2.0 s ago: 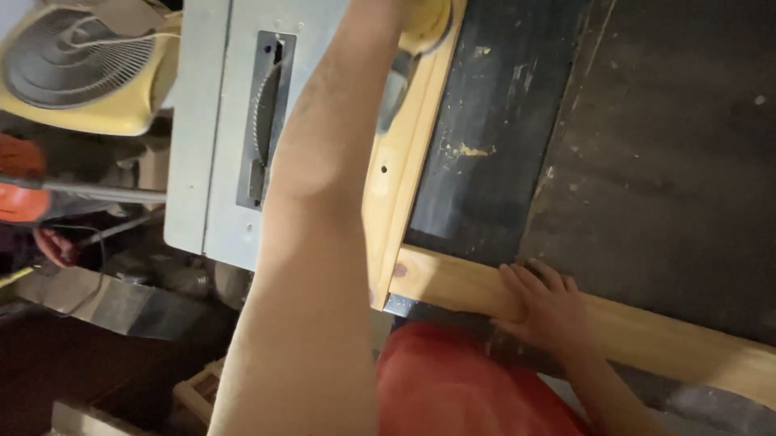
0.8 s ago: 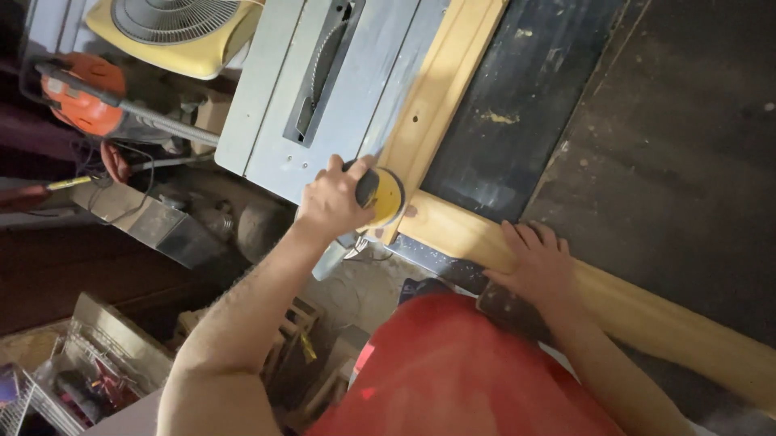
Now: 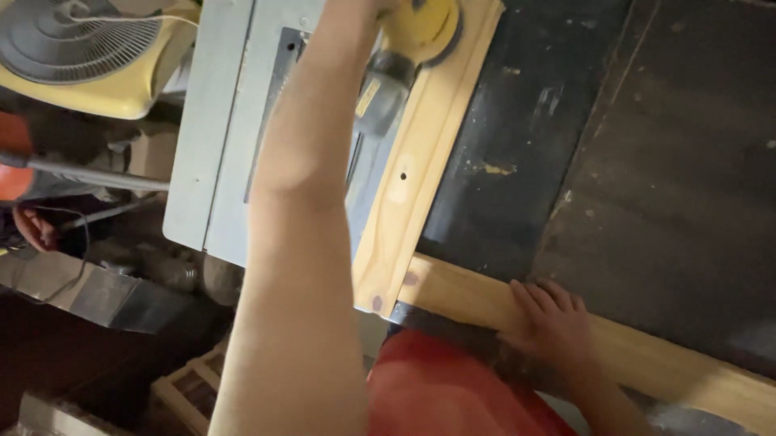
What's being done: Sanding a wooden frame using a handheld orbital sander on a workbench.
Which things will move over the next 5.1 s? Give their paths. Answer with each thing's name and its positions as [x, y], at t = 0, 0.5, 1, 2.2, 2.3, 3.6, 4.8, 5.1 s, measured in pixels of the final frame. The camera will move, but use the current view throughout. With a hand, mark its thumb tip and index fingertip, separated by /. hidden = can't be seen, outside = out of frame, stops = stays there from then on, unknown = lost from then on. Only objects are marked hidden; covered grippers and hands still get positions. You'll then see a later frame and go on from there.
yellow orbital sander: [410, 36] [382, 119] [325, 303] [335, 295] [362, 282] [361, 299] [353, 288] [366, 298]
left hand: [417, 55]/[399, 9] [379, 112]/[364, 74] [322, 303]/[305, 251] [331, 303]/[325, 253] [353, 302]/[355, 252] [363, 309]/[351, 259] [362, 300]/[340, 252] [368, 307]/[345, 258]
right hand: [502, 334]/[514, 284] [510, 328]/[517, 278] [505, 323]/[515, 277] [504, 325]/[516, 275] [504, 324]/[515, 275] [499, 319]/[512, 274] stops

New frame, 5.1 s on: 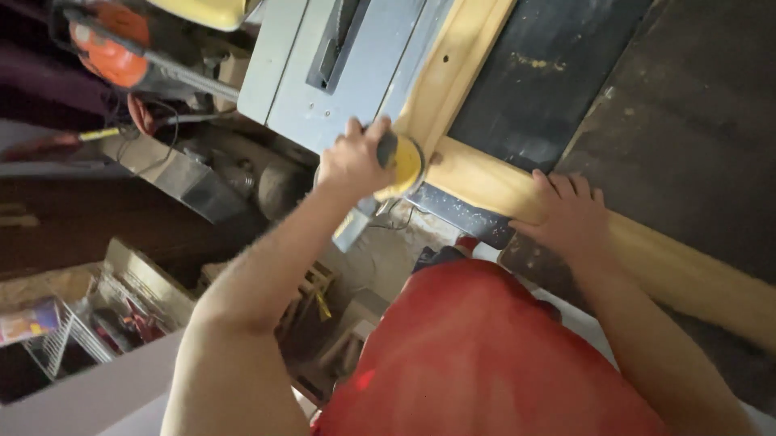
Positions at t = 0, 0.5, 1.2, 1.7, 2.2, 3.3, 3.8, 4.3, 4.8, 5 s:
yellow orbital sander: [393, 165] [377, 159] [436, 64] [464, 37] [492, 10] [441, 33] outside outside [401, 136] [369, 175]
pine wooden frame: [441, 147] [440, 143] [437, 148] [437, 153] [433, 141] [434, 144] [433, 151] [431, 142] [443, 132] [428, 127]
left hand: [393, 173]/[381, 122] [383, 168]/[369, 119] [440, 51]/[440, 2] unknown

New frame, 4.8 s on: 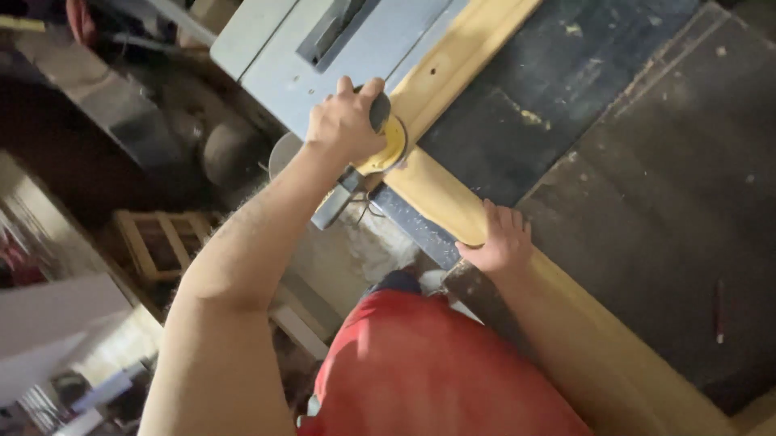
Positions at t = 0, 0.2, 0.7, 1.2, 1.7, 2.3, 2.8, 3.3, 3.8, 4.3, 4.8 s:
yellow orbital sander: [380, 142] [338, 171] [272, 272] [322, 252] [328, 253] [306, 240] [272, 214] [280, 197] [276, 212] [286, 233] [307, 246]
pine wooden frame: [417, 148] [403, 139] [365, 167] [371, 174] [366, 181] [366, 184] stops
left hand: [378, 134]/[378, 92] [338, 187]/[331, 136] [268, 281]/[239, 264] [318, 265]/[297, 254] [313, 262]/[297, 249] [289, 250]/[276, 237] [259, 213]/[260, 189] [256, 181]/[276, 164] [261, 203]/[268, 184] [271, 233]/[266, 212] [292, 254]/[279, 240]
right hand: [463, 244]/[488, 201] [460, 248]/[481, 203] [390, 198]/[392, 168] [348, 151]/[351, 125] [345, 156]/[348, 130] stops

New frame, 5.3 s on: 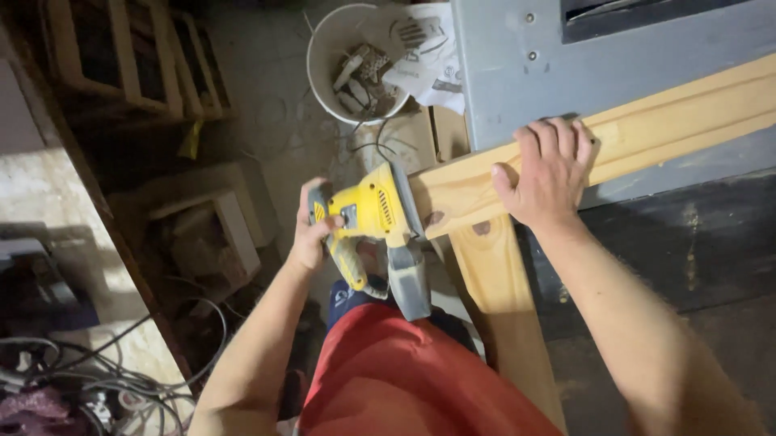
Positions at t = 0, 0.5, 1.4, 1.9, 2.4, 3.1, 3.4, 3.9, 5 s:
yellow orbital sander: [364, 214] [355, 201] [368, 147] [368, 146] [358, 161] [350, 199] [350, 209] [350, 204] [351, 213]
left hand: [343, 219]/[326, 181] [331, 204]/[319, 164] [364, 127]/[379, 93] [358, 117]/[377, 96] [356, 153]/[369, 118] [330, 197]/[326, 149] [327, 212]/[316, 168] [328, 216]/[312, 171] [326, 218]/[313, 175]

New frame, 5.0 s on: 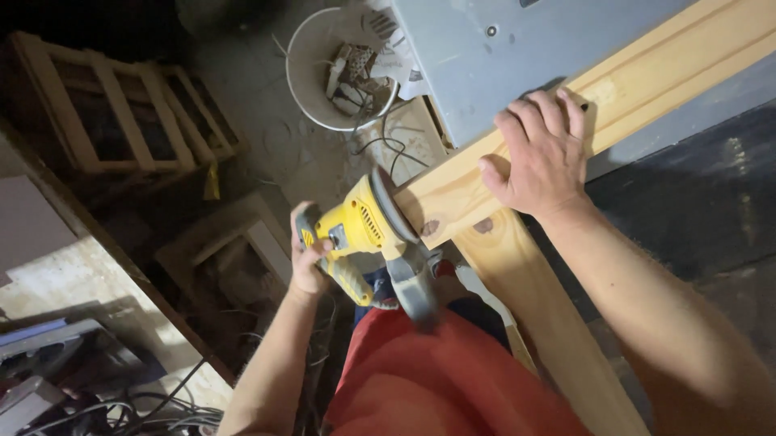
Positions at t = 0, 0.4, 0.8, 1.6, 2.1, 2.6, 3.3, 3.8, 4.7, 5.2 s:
yellow orbital sander: [352, 230] [342, 215] [341, 180] [349, 162] [339, 170] [340, 204] [348, 225] [351, 218] [339, 197] [340, 200]
left hand: [327, 242]/[307, 202] [314, 220]/[306, 178] [323, 177]/[336, 130] [337, 135]/[355, 102] [320, 154]/[331, 131] [311, 200]/[317, 165] [324, 229]/[309, 187] [325, 226]/[309, 185] [327, 187]/[336, 151] [329, 200]/[337, 150]
right hand: [480, 159]/[500, 117] [479, 160]/[499, 118] [480, 160]/[500, 119] [488, 152]/[500, 119] [487, 152]/[500, 119] [489, 151]/[501, 120] [488, 150]/[501, 114] [490, 151]/[503, 116] stops

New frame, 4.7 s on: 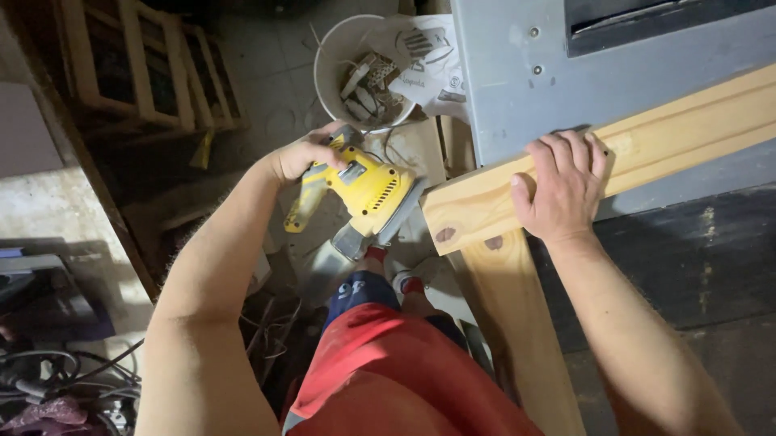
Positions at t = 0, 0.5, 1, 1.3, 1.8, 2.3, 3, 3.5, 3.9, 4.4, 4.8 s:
yellow orbital sander: [359, 187] [362, 189] [369, 234] [354, 215] [369, 179] [398, 154] [387, 162] [381, 167] [375, 174] [372, 184] [369, 196]
left hand: [352, 174]/[365, 143] [354, 185]/[369, 141] [355, 226]/[354, 183] [334, 212]/[332, 169] [358, 166]/[371, 130] [392, 121]/[406, 96] [373, 140]/[389, 112] [370, 144]/[386, 105] [362, 160]/[378, 126] [354, 172]/[366, 133] [349, 185]/[357, 139]

